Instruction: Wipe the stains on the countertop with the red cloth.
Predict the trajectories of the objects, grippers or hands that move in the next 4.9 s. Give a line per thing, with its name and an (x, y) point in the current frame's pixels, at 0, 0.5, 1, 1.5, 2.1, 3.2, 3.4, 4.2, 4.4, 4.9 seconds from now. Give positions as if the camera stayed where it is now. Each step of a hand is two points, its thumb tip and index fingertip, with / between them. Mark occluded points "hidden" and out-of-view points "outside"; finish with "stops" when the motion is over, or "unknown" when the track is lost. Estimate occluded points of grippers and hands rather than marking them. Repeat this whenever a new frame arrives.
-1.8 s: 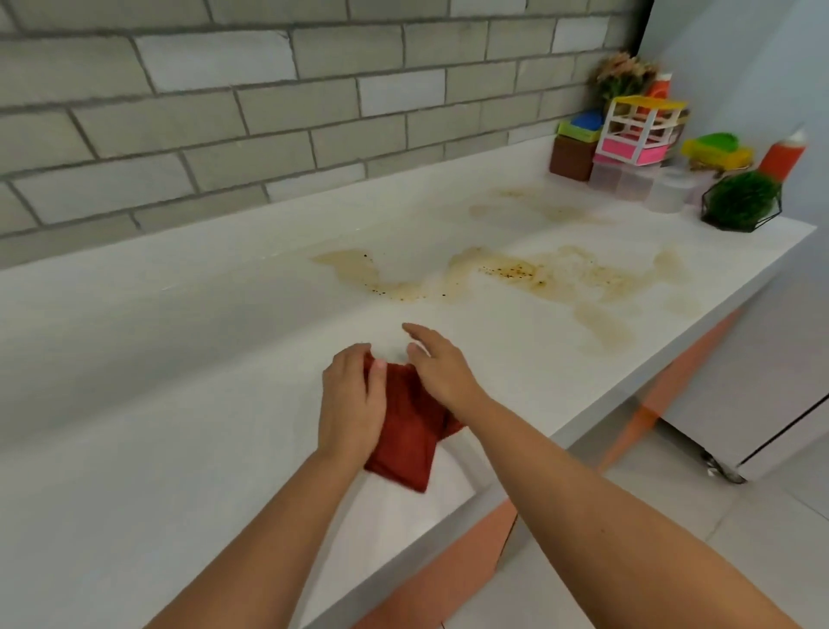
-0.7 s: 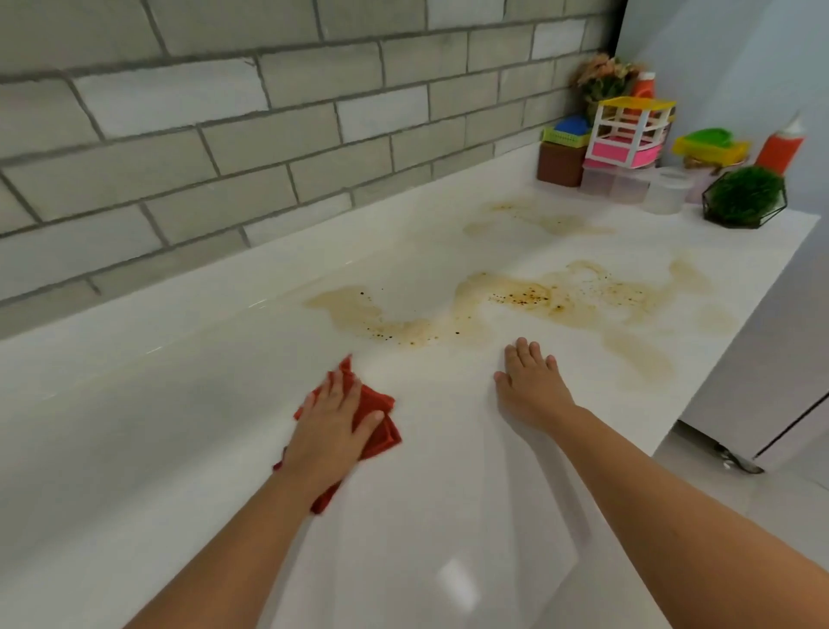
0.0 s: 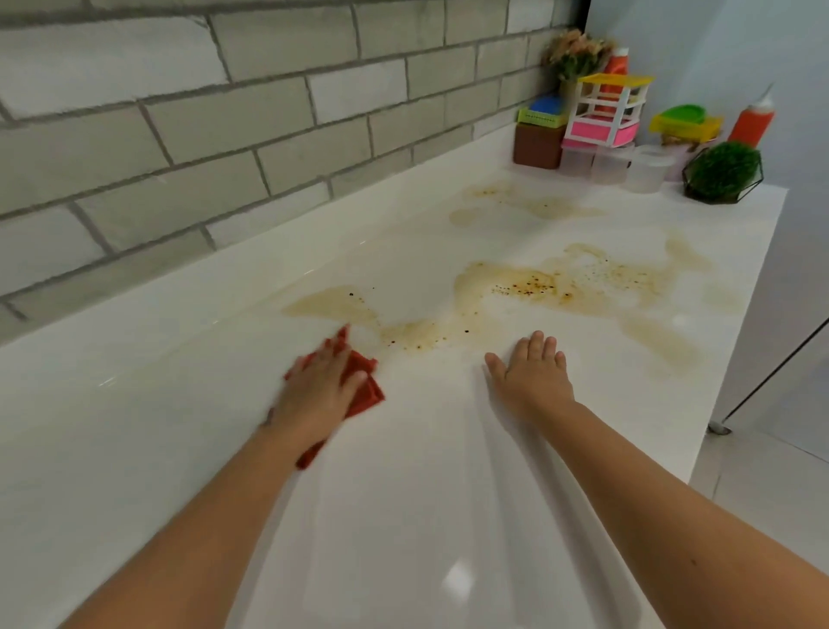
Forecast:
red cloth: (326, 392) (399, 402) (384, 396) (441, 431) (462, 403) (258, 330) (291, 311) (388, 334) (312, 323) (351, 306)
left hand: (360, 366)/(349, 333) (440, 380)/(430, 340) (420, 366)/(406, 331) (486, 409)/(481, 365) (507, 384)/(502, 344) (285, 305)/(261, 303) (314, 290)/(300, 281) (422, 324)/(411, 286) (336, 306)/(322, 282) (379, 289)/(363, 274)
right hand: (492, 355)/(531, 335) (495, 359)/(530, 336) (503, 356)/(527, 338) (523, 332)/(528, 319) (522, 325)/(533, 310) (506, 349)/(515, 326) stops

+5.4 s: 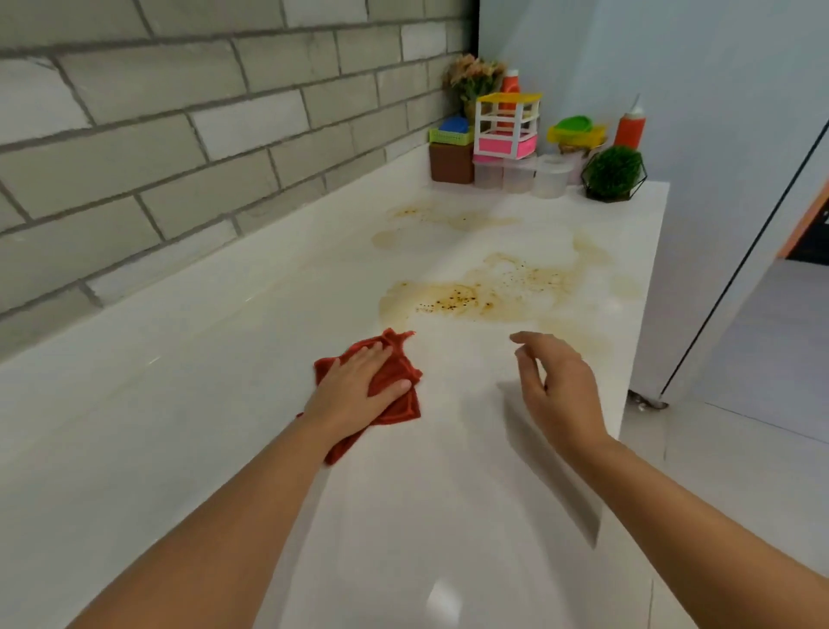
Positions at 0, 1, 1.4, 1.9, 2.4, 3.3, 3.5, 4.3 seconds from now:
red cloth: (365, 389) (375, 367) (526, 453) (467, 408) (495, 386) (546, 361) (574, 381) (484, 365)
left hand: (404, 377)/(390, 342) (412, 343)/(370, 328) (582, 435)/(543, 379) (512, 381)/(477, 353) (531, 355)/(496, 336) (582, 331)/(544, 313) (616, 355)/(584, 325) (513, 334)/(481, 314)
right hand: (525, 347)/(511, 333) (593, 367)/(601, 332) (612, 371)/(613, 333) (608, 368)/(624, 336) (638, 367)/(645, 332) (640, 326)/(637, 303) (644, 289)/(643, 270) (639, 301)/(644, 286)

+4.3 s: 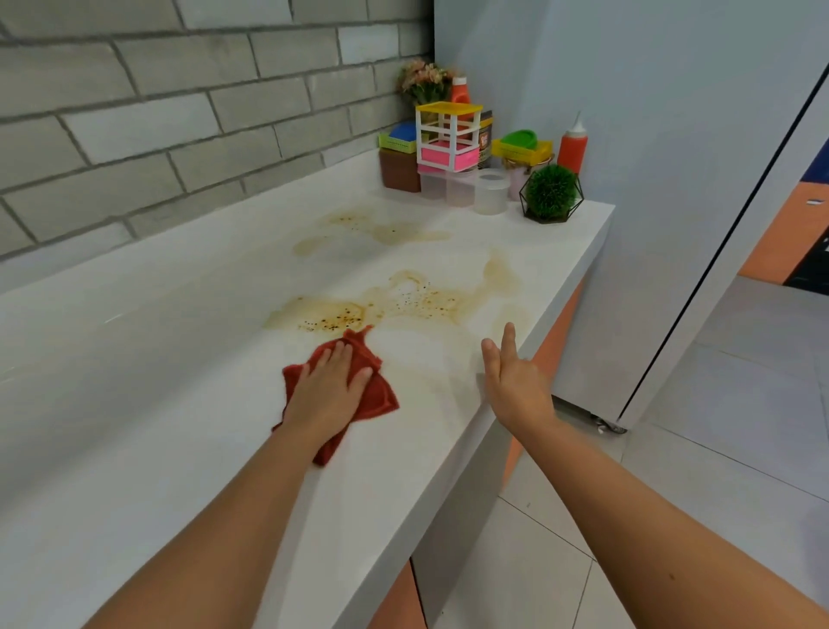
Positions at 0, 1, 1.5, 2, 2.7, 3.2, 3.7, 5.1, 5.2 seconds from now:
red cloth: (335, 393) (293, 341) (280, 334) (296, 338) (197, 348) (167, 325) (298, 383) (353, 396) (379, 411)
left hand: (366, 363)/(348, 339) (317, 320)/(312, 309) (301, 310)/(294, 297) (316, 315)/(309, 300) (212, 320)/(207, 311) (188, 300)/(178, 297) (326, 356)/(320, 333) (350, 336)/(335, 333) (375, 354)/(364, 351)
right hand: (488, 341)/(510, 323) (369, 345)/(381, 340) (368, 341)/(381, 323) (366, 337)/(381, 318) (368, 329)/(384, 304) (367, 335)/(385, 306) (383, 329)/(393, 310) (433, 327)/(430, 312) (440, 307)/(437, 294)

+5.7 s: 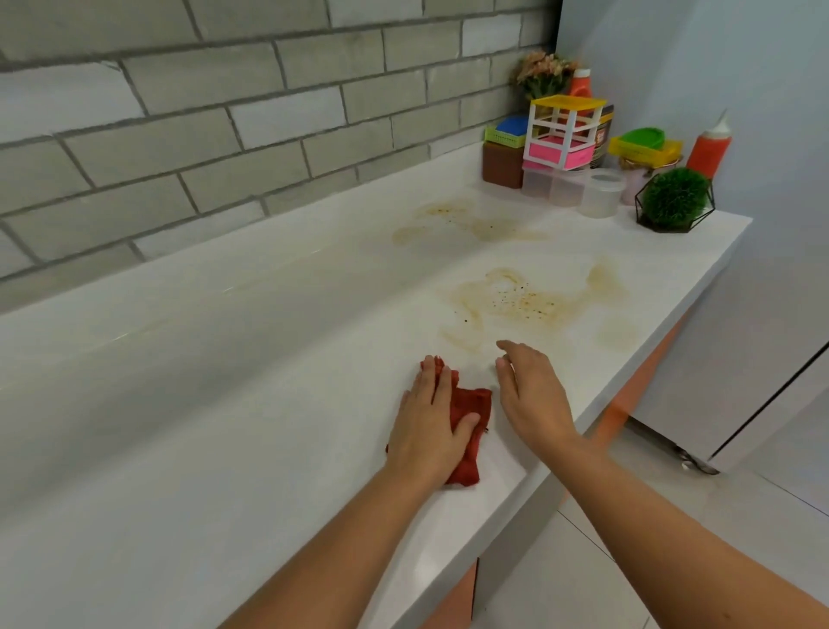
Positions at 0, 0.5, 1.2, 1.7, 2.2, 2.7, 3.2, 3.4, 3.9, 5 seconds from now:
red cloth: (447, 424) (251, 341) (299, 307) (455, 355) (368, 381) (462, 451) (387, 351) (434, 326) (467, 354) (594, 351)
left hand: (472, 407)/(443, 360) (258, 331)/(238, 328) (302, 292)/(292, 281) (467, 334)/(465, 313) (369, 366)/(359, 340) (456, 427)/(452, 387) (394, 330)/(369, 319) (444, 302)/(425, 293) (466, 331)/(467, 311) (462, 326)/(458, 320)
right hand: (502, 359)/(498, 339) (485, 368)/(488, 353) (481, 368)/(487, 345) (512, 356)/(520, 331) (632, 428)/(617, 396) (592, 428)/(577, 395) (557, 402)/(541, 376) (568, 400)/(543, 373) (585, 375)/(560, 356) (569, 350)/(563, 325)

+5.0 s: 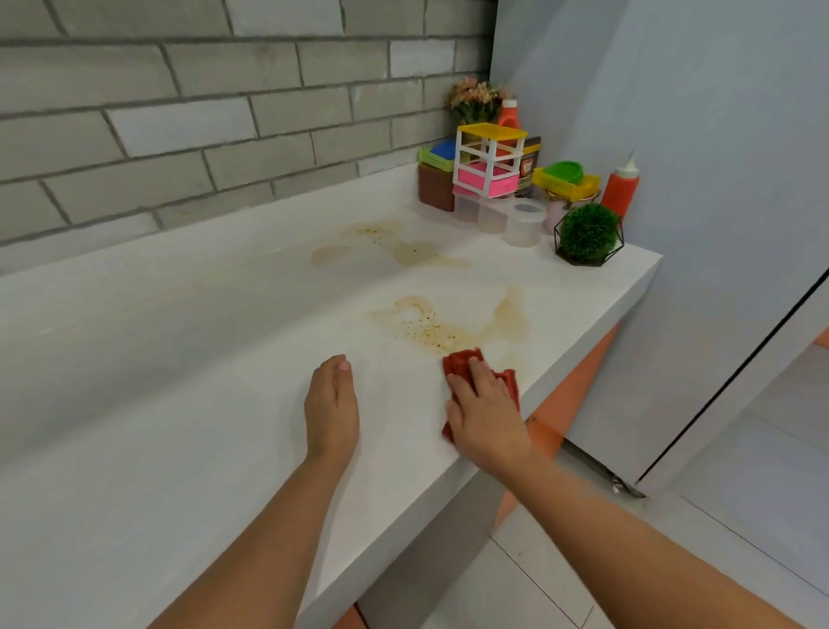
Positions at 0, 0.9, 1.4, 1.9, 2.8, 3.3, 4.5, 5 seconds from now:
red cloth: (479, 393) (458, 426) (492, 380) (448, 367) (439, 326) (433, 311) (388, 322) (407, 330)
left hand: (338, 364)/(342, 355) (343, 366)/(348, 363) (347, 364)/(346, 361) (348, 362)/(344, 354) (343, 360)/(336, 349) (336, 361)/(326, 349) (336, 356)/(324, 348) (258, 338)/(262, 331)
right hand: (452, 391)/(454, 363) (449, 428)/(428, 397) (465, 380)/(464, 344) (417, 371)/(416, 336) (408, 322)/(420, 298) (408, 307)/(409, 288) (360, 318)/(360, 298) (379, 321)/(384, 300)

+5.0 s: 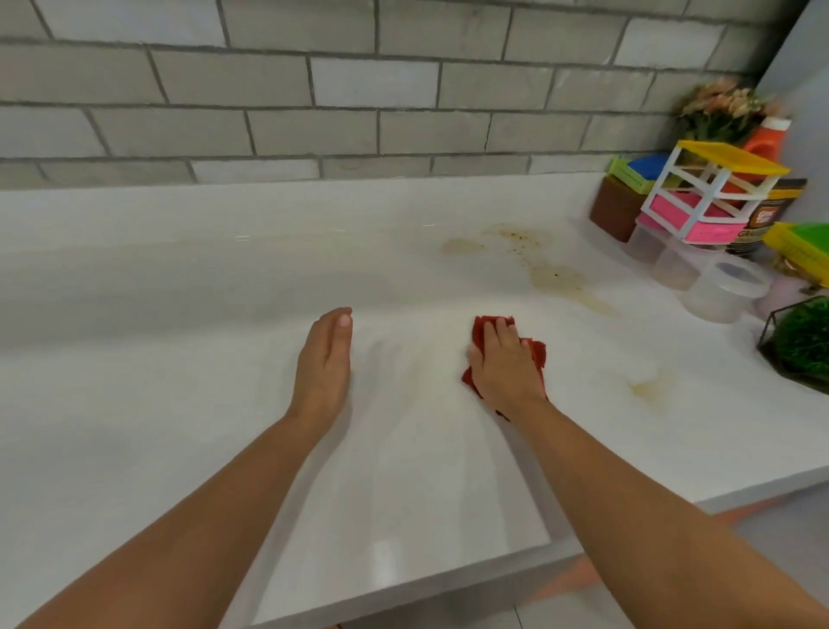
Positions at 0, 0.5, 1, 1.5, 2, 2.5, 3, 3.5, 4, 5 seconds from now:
red cloth: (505, 364) (500, 321) (475, 323) (448, 341) (413, 352) (408, 330) (466, 478) (370, 587) (440, 561) (700, 401)
left hand: (341, 316)/(352, 309) (338, 313)/(346, 313) (339, 313)/(348, 315) (335, 311)/(346, 313) (328, 307)/(344, 311) (239, 360)/(271, 349) (172, 499)/(208, 460) (154, 511)/(197, 464) (184, 501)/(219, 467) (504, 371)/(497, 370)
right hand: (477, 343)/(494, 320) (478, 301)/(490, 285) (452, 308)/(446, 286) (427, 332)/(412, 308) (379, 358)/(366, 327) (377, 322)/(376, 297) (428, 476)/(400, 430) (318, 619)/(295, 532) (400, 555)/(389, 493) (674, 372)/(685, 346)

